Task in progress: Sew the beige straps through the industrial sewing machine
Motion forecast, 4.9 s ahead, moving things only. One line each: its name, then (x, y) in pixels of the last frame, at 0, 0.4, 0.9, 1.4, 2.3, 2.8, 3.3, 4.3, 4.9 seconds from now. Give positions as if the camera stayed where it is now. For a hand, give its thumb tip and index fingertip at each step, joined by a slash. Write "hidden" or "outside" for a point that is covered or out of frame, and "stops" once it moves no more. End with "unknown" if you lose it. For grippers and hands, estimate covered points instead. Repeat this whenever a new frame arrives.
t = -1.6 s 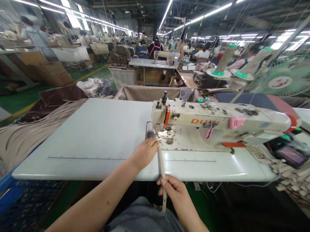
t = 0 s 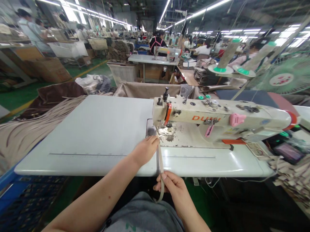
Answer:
right hand: (162, 172)/(157, 181) (162, 173)/(158, 187) (161, 172)/(157, 183) (158, 178)/(158, 188) (163, 178)/(161, 176) (161, 172)/(158, 188) (162, 173)/(158, 189) (160, 170)/(155, 170) (158, 171)/(155, 177)

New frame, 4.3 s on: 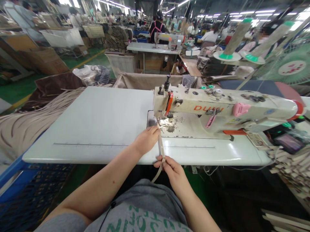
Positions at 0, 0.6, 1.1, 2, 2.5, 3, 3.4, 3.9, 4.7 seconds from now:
long beige strap: (162, 153) (161, 155) (162, 160) (162, 154) (161, 144) (159, 131) (159, 125) hidden hidden
left hand: (158, 135)/(160, 134) (158, 135)/(160, 135) (158, 135)/(162, 133) (158, 134)/(161, 131) (158, 134)/(160, 131) (157, 134)/(161, 131) (160, 135)/(161, 132) (159, 133)/(160, 128) (159, 134)/(162, 134)
right hand: (161, 158)/(156, 159) (159, 160)/(157, 165) (161, 160)/(158, 168) (162, 160)/(160, 166) (164, 158)/(161, 160) (174, 149)/(173, 151) stops

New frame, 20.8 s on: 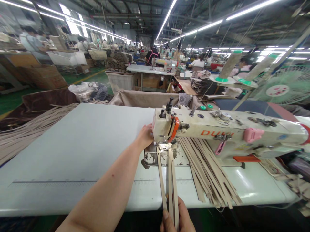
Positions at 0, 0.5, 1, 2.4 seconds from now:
short beige strap: hidden hidden (160, 174) (137, 157)
left hand: (153, 136)/(159, 126) (152, 134)/(154, 133) (146, 131)/(143, 135) (126, 191)/(126, 195)

